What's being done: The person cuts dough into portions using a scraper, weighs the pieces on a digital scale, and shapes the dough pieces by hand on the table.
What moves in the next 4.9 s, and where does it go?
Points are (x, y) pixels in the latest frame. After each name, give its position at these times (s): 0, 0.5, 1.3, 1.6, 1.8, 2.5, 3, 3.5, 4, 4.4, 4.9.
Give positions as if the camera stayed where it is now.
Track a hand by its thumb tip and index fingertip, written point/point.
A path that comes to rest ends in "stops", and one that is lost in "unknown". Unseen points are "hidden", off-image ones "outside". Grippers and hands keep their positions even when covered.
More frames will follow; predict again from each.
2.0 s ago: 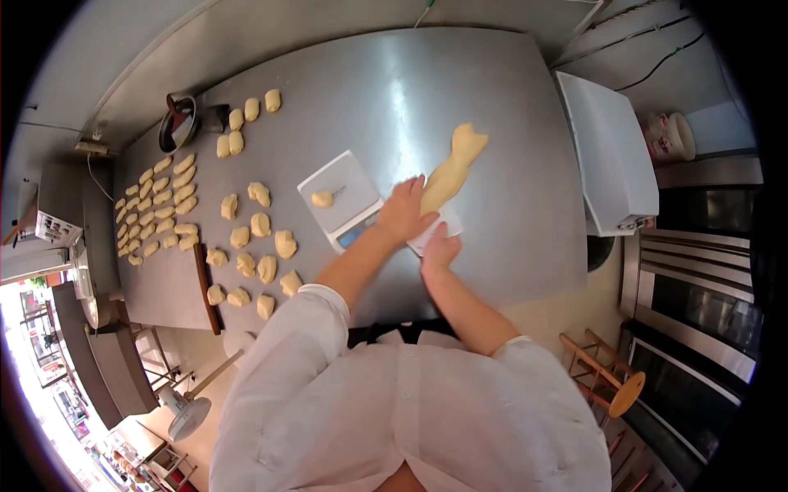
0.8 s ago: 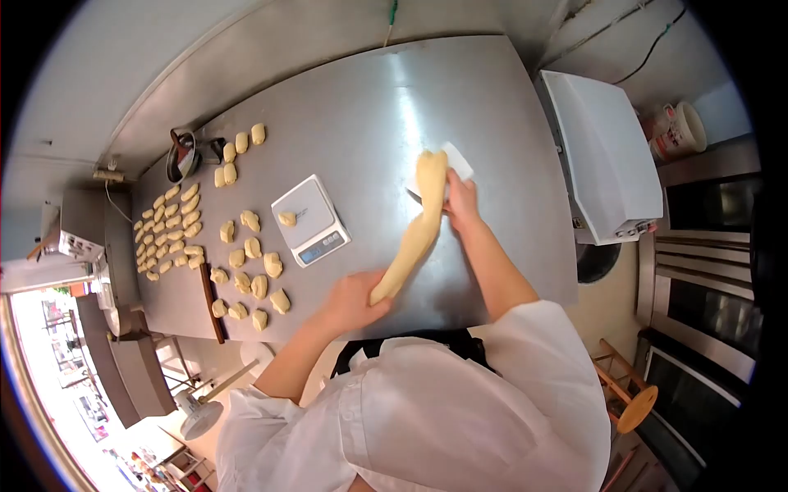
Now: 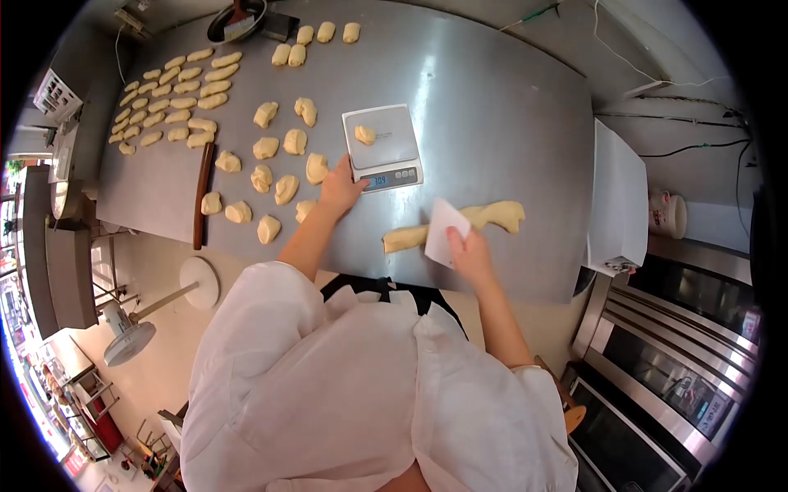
white plastic dough scraper: (446, 232) (395, 235) (442, 236) (442, 245) (413, 250) (402, 249) (391, 231) (436, 246) (438, 239) (431, 246) (425, 229)
left hand: (368, 185)/(351, 162) (384, 251)/(383, 234) (365, 144)/(358, 134) (397, 228)/(399, 202) (389, 252)/(397, 236) (387, 243)/(388, 237) (386, 241)/(385, 233) (391, 213)/(396, 199) (369, 173)/(366, 168) (402, 235)/(407, 210) (400, 250)/(398, 228)
right hand: (454, 228)/(454, 229) (399, 240)/(404, 236) (450, 229)/(451, 222) (448, 241)/(452, 230) (419, 251)/(421, 231) (406, 254)/(408, 233) (390, 244)/(394, 226) (443, 245)/(447, 232) (446, 240)/(450, 228) (437, 251)/(439, 234) (428, 223)/(434, 218)

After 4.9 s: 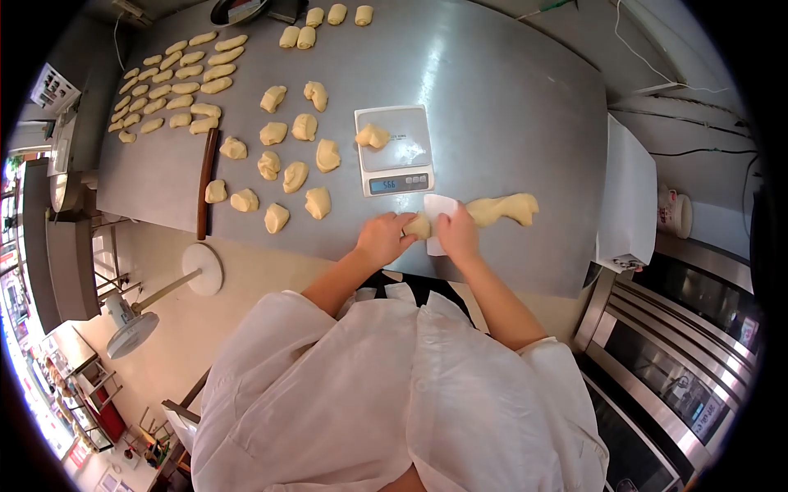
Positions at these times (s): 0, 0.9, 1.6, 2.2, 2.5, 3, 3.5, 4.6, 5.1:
white plastic dough scraper: (440, 220) (445, 239) (438, 236) (450, 232) (465, 223) (468, 220) (458, 202) (449, 233) (422, 215)
lump of dough: (372, 137) (372, 137) (369, 135) (351, 71) stops
lump of dough: (417, 226) (361, 227) stops
lump of dough: hidden hidden hidden hidden hidden hidden (438, 216) (423, 225) (412, 224)
left hand: (414, 241)/(411, 219) (431, 218)/(434, 214) (395, 158)/(401, 145) (375, 80)/(353, 70) (382, 247)/(390, 226) (407, 158)/(410, 126) (436, 239)/(430, 208) (425, 235)/(428, 209) (412, 240)/(415, 213)
right hand: (442, 215)/(448, 209) (453, 236)/(455, 228) (444, 230)/(447, 219) (458, 231)/(461, 224) (473, 220)/(475, 211) (474, 224)/(478, 218) (458, 199)/(466, 194) (454, 231)/(458, 217) (426, 219)/(428, 209)

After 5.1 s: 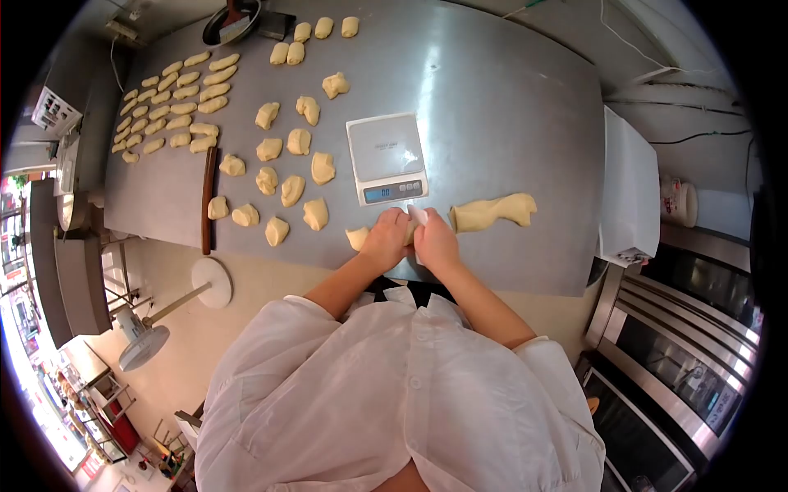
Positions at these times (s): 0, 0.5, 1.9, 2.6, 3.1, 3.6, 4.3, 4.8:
white plastic dough scraper: (417, 221) (462, 249) (468, 249) (475, 228) (474, 212) (469, 206) (485, 228) (471, 209)
long strip of dough: (492, 212) (492, 212) (492, 212) (492, 212) (492, 212) (492, 212) (512, 208) (515, 207)
lump of dough: (408, 231) (379, 150) (319, 93) (284, 84) stops
lump of dough: hidden hidden hidden hidden hidden (439, 217) (425, 222) (414, 225)
left hand: (409, 246)/(410, 220) (414, 223)/(426, 185) (291, 81)/(303, 87) (356, 261)/(365, 244) (450, 215)/(459, 185) (443, 240)/(434, 213) (465, 208)/(471, 203) (443, 188)/(444, 181)
right hand: (421, 225)/(423, 216) (469, 244)/(472, 234) (474, 247)/(479, 240) (480, 227)/(484, 219) (479, 217)/(483, 213) (471, 202)/(474, 198) (493, 226)/(495, 216) (477, 203)/(482, 195)

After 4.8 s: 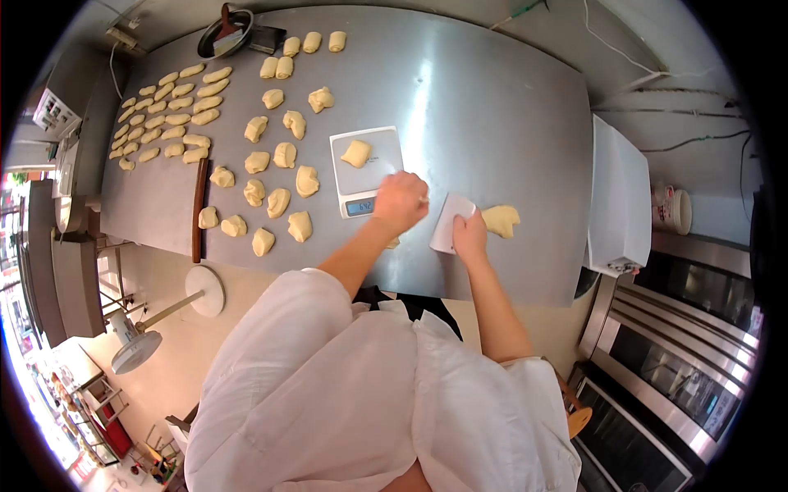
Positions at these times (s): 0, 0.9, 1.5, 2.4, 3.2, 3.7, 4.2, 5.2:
white plastic dough scraper: (452, 221) (463, 243) (499, 207) (443, 246) (410, 252) (439, 246) (435, 237) (469, 250)
long strip of dough: (496, 219) (492, 218) (496, 215) (454, 223) (454, 223) (464, 215) (465, 214) (445, 217)
lump of dough: (392, 242) (392, 242) (392, 242) (373, 161) (360, 152) stops
lump of dough: hidden hidden hidden hidden (377, 244) (352, 243) stops
left hand: (422, 201)/(424, 194) (475, 232)/(483, 199) (485, 249)/(484, 230) (376, 174)/(371, 149) (385, 247)/(375, 224) (417, 235)/(421, 231) (393, 188)/(393, 178) (414, 230)/(407, 219)
right hand: (458, 215)/(464, 207) (468, 237)/(470, 232) (509, 211)/(509, 204) (448, 246)/(451, 243) (416, 241)/(419, 231) (449, 241)/(449, 228) (443, 233)/(448, 222) (477, 254)/(476, 247)

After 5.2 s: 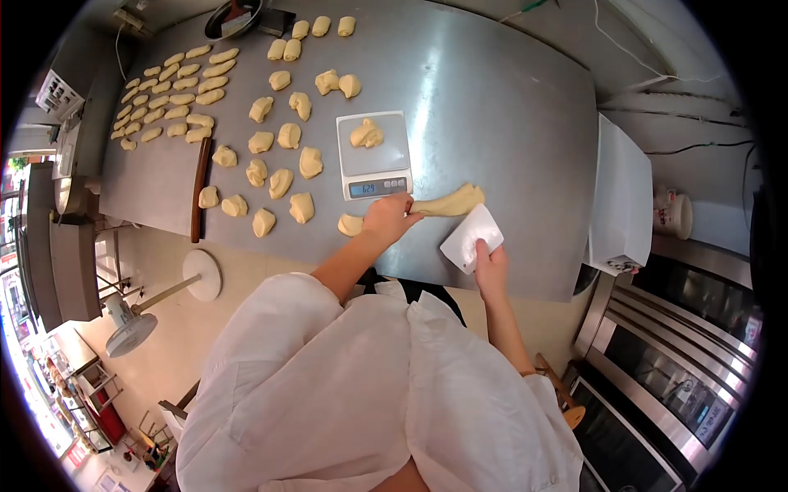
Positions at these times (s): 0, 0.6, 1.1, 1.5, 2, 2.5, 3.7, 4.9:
white plastic dough scraper: (472, 237) (437, 222) (454, 235) (464, 215) (456, 210) (435, 239) (405, 239) (442, 211)
lump of dough: (366, 134) (369, 133) (365, 60) (375, 53) stops
lump of dough: (351, 224) (351, 224) (351, 224) (351, 224) (363, 170) (361, 133) (383, 232) (356, 141)
left hand: (417, 215)/(411, 204) (376, 153)/(375, 134) (360, 53)/(350, 50) (387, 207)/(399, 180) (363, 179)/(365, 155) (435, 227)/(448, 196) (382, 241)/(388, 219) (425, 238)/(428, 207)
right hand: (480, 242)/(478, 235) (441, 223)/(446, 219) (460, 238)/(463, 237) (472, 218)/(475, 210) (463, 213)/(463, 201) (438, 234)/(438, 229) (413, 242)/(414, 228) (446, 218)/(451, 215)

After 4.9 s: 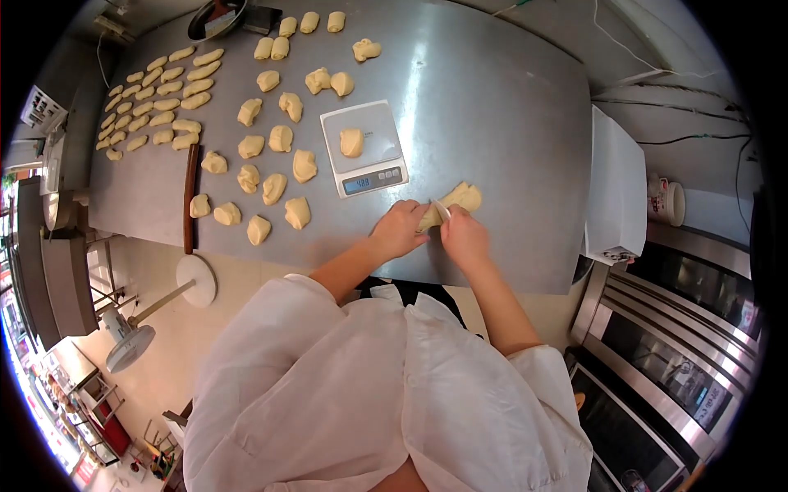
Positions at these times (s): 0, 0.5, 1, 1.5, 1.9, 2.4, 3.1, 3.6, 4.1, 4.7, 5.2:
white plastic dough scraper: (442, 212) (433, 222) (432, 236) (438, 250) (417, 237) (422, 241) (451, 243) (436, 235) (464, 236) (457, 235) (476, 223)
lump of dough: (351, 143) (351, 143) (342, 137) (303, 182) (217, 229) stops
lump of dough: (428, 219) (400, 217) (345, 233) (345, 233) (345, 233) (352, 235) (351, 136) (351, 136) (351, 136) (330, 131) (310, 127)
left hand: (425, 239)/(428, 208) (392, 230)/(399, 204) (368, 156)/(358, 123) (272, 171)/(294, 163) (224, 232)/(205, 226) (347, 246)/(358, 230) (383, 250)/(393, 227) (386, 242)/(386, 234) (438, 211)/(436, 200) (380, 145)/(385, 127) (362, 140)/(352, 114)
right hand: (446, 219)/(451, 215) (440, 211)/(441, 206) (436, 230)/(439, 224) (442, 241)/(446, 233) (421, 229)/(425, 221) (425, 238)/(432, 226) (455, 239)/(460, 231) (438, 231)/(443, 223) (470, 230)/(473, 225) (463, 230)/(469, 225) (481, 220)/(486, 211)

